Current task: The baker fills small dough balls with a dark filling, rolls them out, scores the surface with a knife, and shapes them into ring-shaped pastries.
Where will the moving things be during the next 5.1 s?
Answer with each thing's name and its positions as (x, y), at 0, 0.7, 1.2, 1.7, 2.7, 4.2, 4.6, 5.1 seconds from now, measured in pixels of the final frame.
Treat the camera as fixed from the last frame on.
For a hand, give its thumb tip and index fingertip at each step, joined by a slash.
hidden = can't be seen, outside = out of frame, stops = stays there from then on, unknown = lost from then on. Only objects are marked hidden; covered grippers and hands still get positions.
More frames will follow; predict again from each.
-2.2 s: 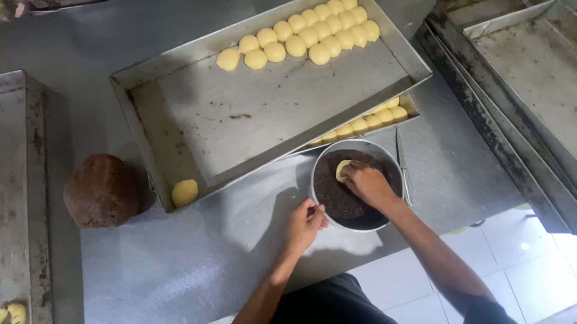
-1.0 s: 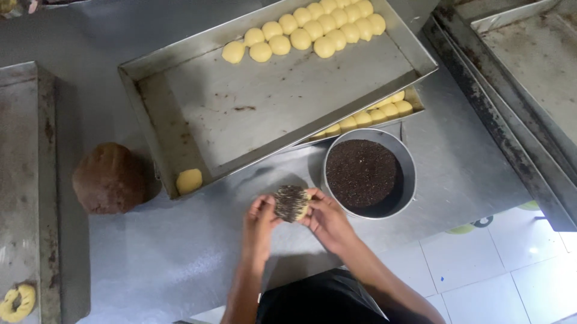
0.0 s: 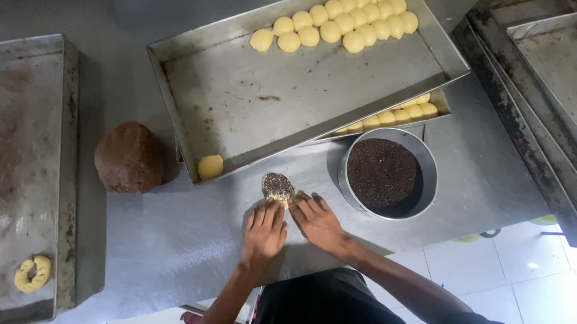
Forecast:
yellow dough piece with dark filling: (278, 188) (284, 198) (280, 191) (282, 193) (284, 199) (288, 209) (288, 210) (288, 223)
left hand: (286, 225)/(282, 205) (276, 191)/(273, 183) (289, 222)/(281, 199) (287, 222)/(280, 199) (291, 228)/(282, 205) (295, 238)/(288, 216) (295, 241)/(287, 218) (285, 231)/(285, 214)
right hand: (301, 219)/(292, 201) (285, 189)/(285, 180) (293, 217)/(288, 198) (291, 221)/(288, 200) (294, 225)/(291, 203) (299, 237)/(293, 218) (298, 240)/(292, 221) (300, 229)/(295, 217)

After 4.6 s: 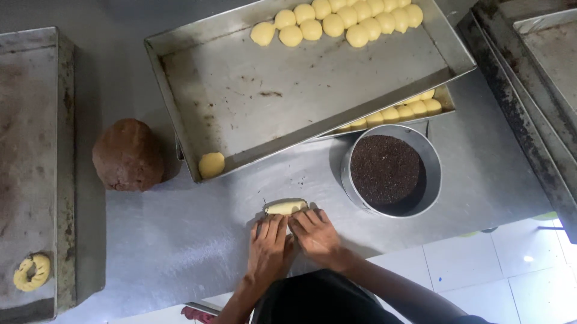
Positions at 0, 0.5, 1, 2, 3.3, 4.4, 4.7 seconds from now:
yellow dough piece with dark filling: (286, 208) (286, 221) (279, 215) (280, 206) (286, 220) (283, 208) (279, 210)
left hand: (293, 240)/(285, 215) (282, 229)/(284, 212) (283, 224)/(264, 192) (267, 218)/(267, 197) (275, 252)/(263, 221) (251, 225)/(250, 213) (246, 222)/(244, 215)
right hand: (297, 238)/(290, 219) (298, 227)/(293, 215) (291, 219)/(290, 190) (302, 209)/(292, 192) (311, 237)/(309, 210) (315, 210)/(312, 198) (319, 204)/(316, 196)

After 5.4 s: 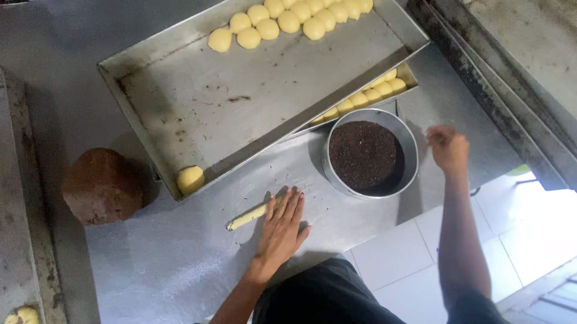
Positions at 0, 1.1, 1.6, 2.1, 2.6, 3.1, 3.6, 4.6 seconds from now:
steel knife: (397, 109) (344, 179) (321, 186) (325, 186) (325, 186) (325, 186) (325, 186) (310, 196)
left hand: (311, 227)/(300, 195) (244, 225)/(240, 215) (258, 219)/(252, 202) (259, 226)/(252, 206) (267, 238)/(253, 208) (272, 215)/(252, 189) (236, 236)/(234, 224) (236, 230)/(226, 215)
right hand: (441, 132)/(437, 126) (351, 202)/(347, 201) (333, 203)/(335, 187) (301, 210)/(291, 191) (274, 217)/(266, 197) (270, 210)/(269, 179) (302, 211)/(293, 201) (333, 218)/(323, 202)

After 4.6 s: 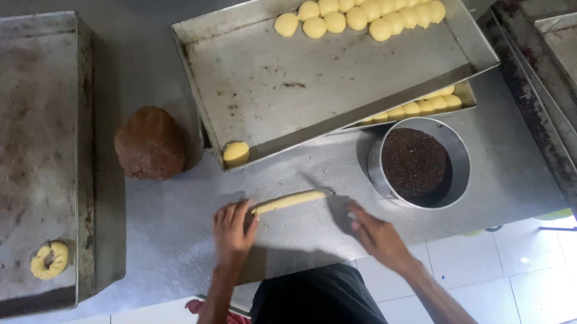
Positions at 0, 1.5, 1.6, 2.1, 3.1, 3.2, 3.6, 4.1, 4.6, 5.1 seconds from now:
steel knife: (337, 198) (292, 215) (293, 218) (299, 214) (316, 213) (317, 211) (324, 209) (329, 208) (335, 210) (354, 213)
right hand: (355, 224)/(348, 206) (334, 238)/(301, 221) (333, 237)/(301, 219) (339, 237)/(309, 218) (359, 235)/(324, 218) (361, 236)/(325, 218) (360, 233)/(330, 217) (366, 230)/(335, 214) (367, 234)/(342, 216) (382, 243)/(365, 219)

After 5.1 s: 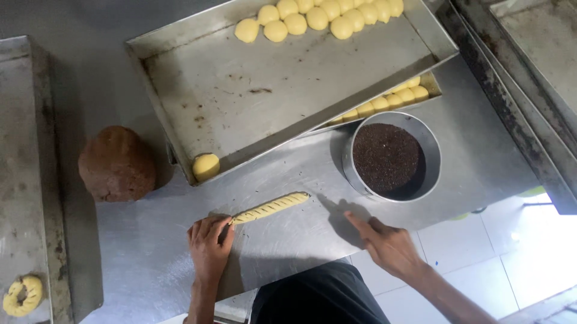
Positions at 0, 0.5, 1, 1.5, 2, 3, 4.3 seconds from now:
yellow dough piece with dark filling: (270, 207) (269, 209) (273, 208) (269, 210) (268, 213) (269, 213) (276, 217)
steel knife: (338, 210) (343, 178) (353, 180) stops
left hand: (232, 226)/(228, 219) (233, 228)/(228, 221) (237, 227)/(233, 221) (224, 229)/(219, 218) (247, 225)/(211, 206) (220, 229)/(217, 221) (263, 192)/(268, 196)
right hand: (368, 236)/(349, 214) (357, 202)/(349, 184) (316, 199)/(312, 189) (320, 198)/(315, 189) (295, 204)/(311, 171) (318, 209)/(317, 203) (269, 202)/(268, 196)

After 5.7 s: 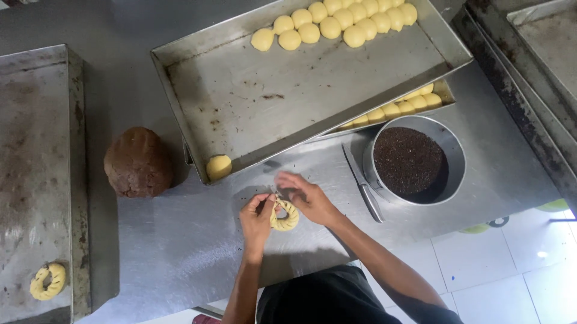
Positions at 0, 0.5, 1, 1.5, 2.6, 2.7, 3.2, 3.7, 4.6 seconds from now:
yellow dough piece with dark filling: (284, 215) (285, 214) (285, 215) (285, 215) (229, 215) (187, 216) outside (48, 205) (26, 215)
left hand: (272, 196)/(274, 196) (272, 198)/(270, 191) (271, 197)/(270, 191) (277, 204)/(277, 201) (221, 207)/(224, 203) (175, 209)/(177, 204) outside (37, 200)/(46, 200) (124, 179)/(125, 189)
right hand: (292, 195)/(281, 172) (282, 196)/(275, 187) (284, 207)/(274, 187) (287, 205)/(276, 187) (233, 197)/(229, 198) (193, 196)/(193, 202) (7, 193)/(18, 199) (51, 189)/(65, 189) (95, 131)/(130, 135)

